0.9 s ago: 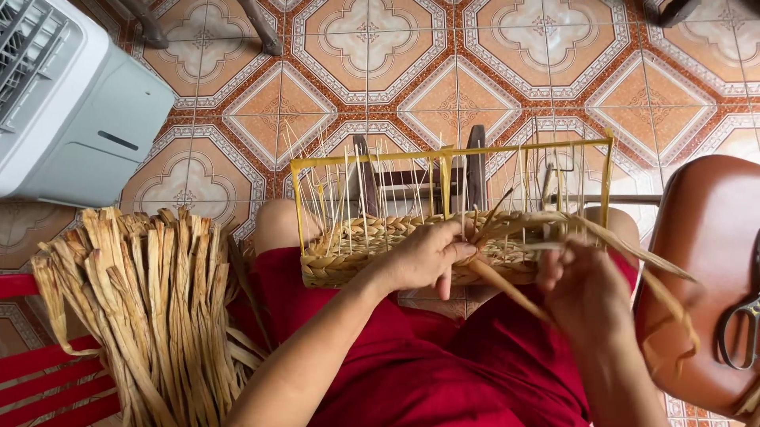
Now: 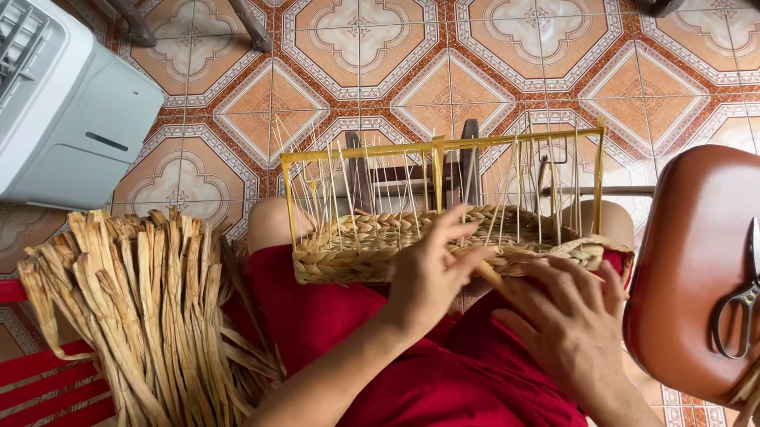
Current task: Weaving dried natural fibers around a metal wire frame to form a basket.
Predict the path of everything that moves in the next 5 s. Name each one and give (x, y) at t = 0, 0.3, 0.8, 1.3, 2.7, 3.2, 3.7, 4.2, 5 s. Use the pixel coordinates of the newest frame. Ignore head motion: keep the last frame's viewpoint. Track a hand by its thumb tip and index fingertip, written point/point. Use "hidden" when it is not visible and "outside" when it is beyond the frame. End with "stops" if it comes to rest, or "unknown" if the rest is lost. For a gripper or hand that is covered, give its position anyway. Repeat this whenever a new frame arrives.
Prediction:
dried fiber weaving strands: (528, 261) (527, 262) (532, 246) (530, 253) (556, 233) (548, 224) (552, 235) (554, 216) (547, 255)
left hand: (479, 245)/(466, 216) (497, 262)/(496, 257) (486, 248)/(484, 242) (498, 244)/(504, 242) (501, 236)/(502, 230) (503, 249)/(506, 245) (503, 253)/(505, 245) (515, 243)/(509, 243) (516, 237)/(523, 241)
right hand: (509, 307)/(518, 271) (548, 272)/(533, 251) (522, 247)/(518, 233) (545, 262)/(545, 239) (519, 267)/(529, 255) (521, 251)/(523, 240) (532, 254)/(526, 242) (599, 256)/(589, 246) (564, 264)/(569, 256)

